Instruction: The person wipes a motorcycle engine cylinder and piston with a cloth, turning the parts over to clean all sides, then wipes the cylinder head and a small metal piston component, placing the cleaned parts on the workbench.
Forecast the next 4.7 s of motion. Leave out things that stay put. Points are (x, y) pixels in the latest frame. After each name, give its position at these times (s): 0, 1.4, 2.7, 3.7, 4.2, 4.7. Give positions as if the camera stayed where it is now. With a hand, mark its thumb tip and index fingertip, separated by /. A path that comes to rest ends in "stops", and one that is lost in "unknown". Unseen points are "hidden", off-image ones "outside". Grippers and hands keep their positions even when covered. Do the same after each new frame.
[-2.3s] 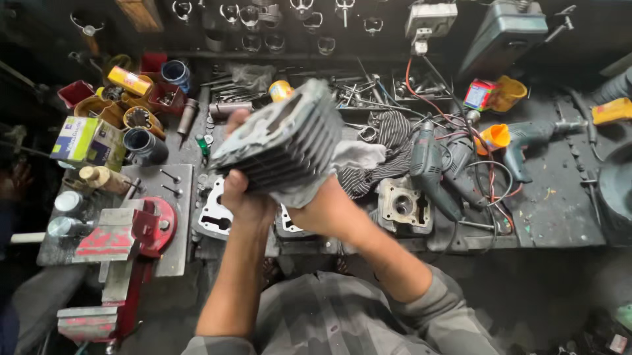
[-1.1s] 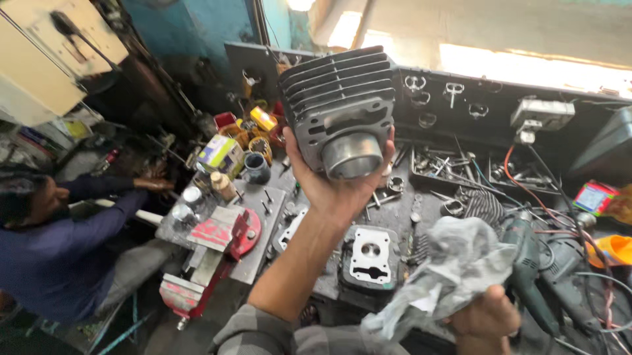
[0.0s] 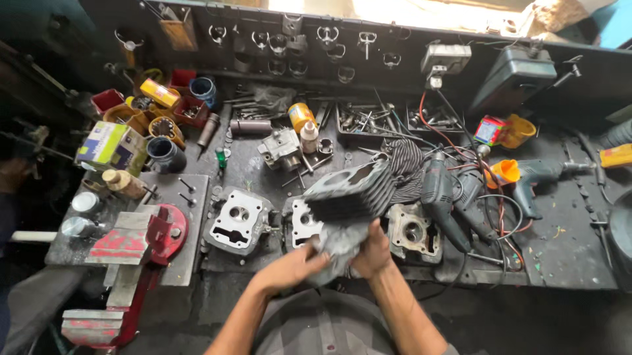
black finned engine cylinder: (351, 192) (356, 161) stops
silver finned engine cylinder: (280, 149) (280, 149) (294, 147) (364, 201) (333, 215) (316, 251)
light grey cleaning cloth: (339, 248) (356, 269) (396, 287) (371, 246) (366, 226) (311, 330)
left hand: (329, 256)/(331, 240) (343, 246)/(345, 241) (312, 157)/(290, 110) (373, 234)/(376, 233) (319, 254)/(298, 174) (315, 197)/(358, 181)
right hand: (378, 221)/(339, 208) (375, 264)/(362, 256) (381, 286)/(383, 254) (339, 264)/(335, 221) (325, 247)/(315, 229) (355, 274)/(312, 256)

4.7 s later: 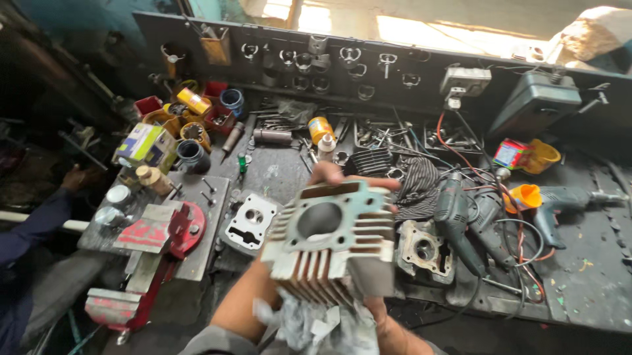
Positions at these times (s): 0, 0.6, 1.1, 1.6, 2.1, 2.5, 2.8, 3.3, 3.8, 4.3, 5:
silver finned engine cylinder: (331, 242) (355, 231) (336, 244) (363, 235) (331, 227) (336, 205) (331, 198) (329, 189) (319, 157) (270, 137) (343, 183)
light grey cleaning cloth: (321, 325) (331, 291) (341, 333) (445, 223) (357, 302) (335, 267) (385, 226) (370, 215) (337, 310) (402, 249) (372, 229)
left hand: (333, 186)/(375, 178) (319, 257)/(340, 169) (330, 201)/(361, 194) (300, 296)/(325, 173) (259, 230)/(328, 135) (303, 228)/(316, 151) (307, 203)/(310, 151) (320, 186)/(310, 152) (269, 160)/(318, 140) (300, 198)/(228, 124) (314, 210)/(339, 261)
right hand: (367, 273)/(326, 253) (349, 293)/(350, 251) (329, 307)/(319, 272) (383, 240)/(386, 205) (350, 271)/(337, 234) (337, 251)/(335, 219) (332, 244)/(325, 229) (325, 240)/(323, 212) (356, 333)/(327, 280) (393, 269)/(397, 242) (338, 241)/(324, 225)

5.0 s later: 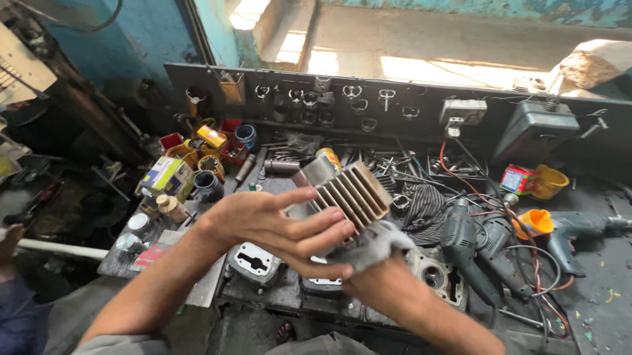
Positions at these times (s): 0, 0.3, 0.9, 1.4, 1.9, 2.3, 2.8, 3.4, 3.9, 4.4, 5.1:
silver finned engine cylinder: (343, 197) (358, 218) (328, 229) (303, 238) (290, 221) (269, 164) (297, 184) (289, 193) (280, 191) (254, 189) (258, 190)
light grey cleaning cloth: (375, 247) (325, 295) (311, 323) (311, 317) (319, 258) (360, 304) (350, 251) (330, 230) (316, 222) (306, 256) (337, 313)
left hand: (319, 225)/(340, 269) (327, 256)/(329, 255) (289, 239)/(326, 212) (255, 247)/(302, 180) (255, 240)/(275, 184) (220, 186)/(266, 142) (247, 211)/(285, 174) (253, 222)/(269, 176) (239, 220)/(262, 188) (213, 215)/(239, 177) (228, 210)/(280, 166)
right hand: (343, 260)/(329, 243) (362, 251)/(355, 229) (322, 281)/(317, 253) (304, 290)/(294, 274) (295, 282)/(284, 260) (381, 322)/(367, 300) (335, 268)/(329, 254) (286, 252)/(279, 241) (282, 257)/(271, 245) (315, 280)/(307, 277) (342, 354)/(316, 310)

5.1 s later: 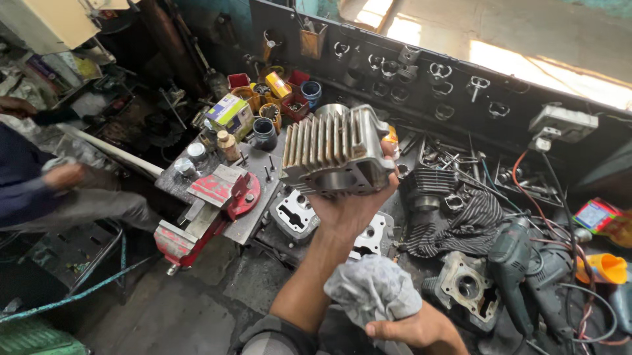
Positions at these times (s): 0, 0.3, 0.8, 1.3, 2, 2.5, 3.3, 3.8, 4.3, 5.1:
silver finned engine cylinder: (334, 150) (345, 149) (373, 147) (393, 162) (377, 157) (357, 153) (355, 159) (352, 176) (317, 149) (264, 123)
light grey cleaning cloth: (373, 291) (389, 283) (439, 253) (406, 207) (398, 194) (373, 206) (387, 211) (453, 283) (532, 196) (469, 155)
left hand: (300, 162)/(363, 130) (304, 161)/(360, 127) (321, 162)/(359, 126) (370, 169)/(375, 135) (349, 165)/(354, 130) (333, 161)/(336, 129) (337, 172)/(334, 135) (316, 190)/(363, 157) (292, 168)/(339, 121) (222, 140)/(250, 95)
right hand: (370, 330)/(353, 281) (382, 321)/(370, 271) (403, 248)/(401, 234) (375, 222)/(365, 193) (362, 216)/(359, 201) (350, 221)/(350, 181) (362, 233)/(357, 211) (470, 299)/(439, 259) (528, 187)/(527, 172) (383, 170)/(370, 151)

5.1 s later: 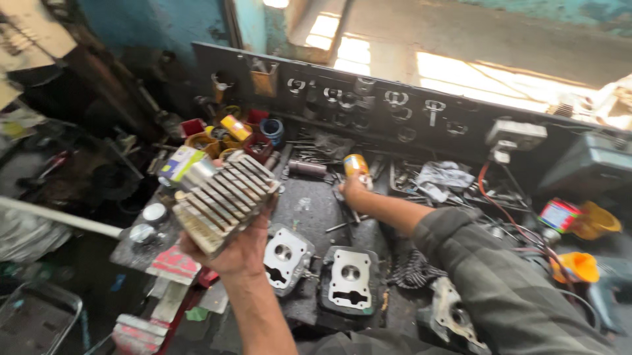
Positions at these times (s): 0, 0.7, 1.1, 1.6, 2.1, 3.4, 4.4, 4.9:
silver finned engine cylinder: (225, 200) (364, 172) (382, 177) (381, 182) (382, 179) (249, 192) (350, 212) (361, 226)
small white squeeze bottle: (363, 183) (444, 103) (433, 137) (431, 146) (439, 144) hidden hidden hidden
left hand: (177, 235)/(205, 169) (324, 167)/(361, 150) (341, 172)/(381, 154) (341, 178)/(381, 158) (343, 175)/(382, 156) (209, 217)/(253, 161) (323, 213)/(339, 197) (338, 229)/(349, 215)
right hand: (359, 201)/(343, 183) (465, 114)/(458, 62) (444, 145)/(448, 95) (442, 152)/(445, 113) (449, 159)/(453, 116) (295, 215)/(281, 197) outside (405, 304)/(394, 262)

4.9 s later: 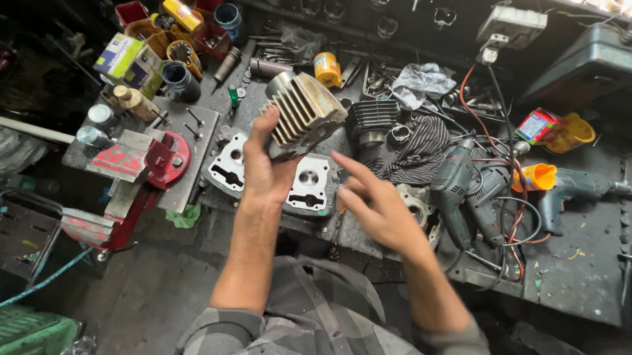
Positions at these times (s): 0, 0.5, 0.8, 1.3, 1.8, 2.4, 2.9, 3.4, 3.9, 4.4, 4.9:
silver finned engine cylinder: (301, 113) (293, 112) (294, 108) (294, 104) (293, 108) (276, 105) (276, 106) (276, 105) (265, 106) (243, 97) (224, 93)
left hand: (269, 113)/(291, 102) (275, 111)/(290, 105) (280, 110)/(285, 94) (277, 105)/(286, 96) (274, 105)/(290, 101) (258, 108)/(271, 101) (252, 106)/(269, 99) (250, 106)/(267, 100) (240, 107)/(257, 98) (196, 127)/(230, 84) (215, 124)/(220, 159)
right hand: (347, 198)/(341, 158) (294, 166)/(285, 153) (308, 159)/(303, 131) (306, 170)/(303, 123) (303, 159)/(288, 118) (287, 162)/(285, 146) (290, 154)/(290, 121) (280, 160)/(272, 132) (283, 161)/(282, 118) (343, 158)/(324, 126) (368, 216)/(339, 166)

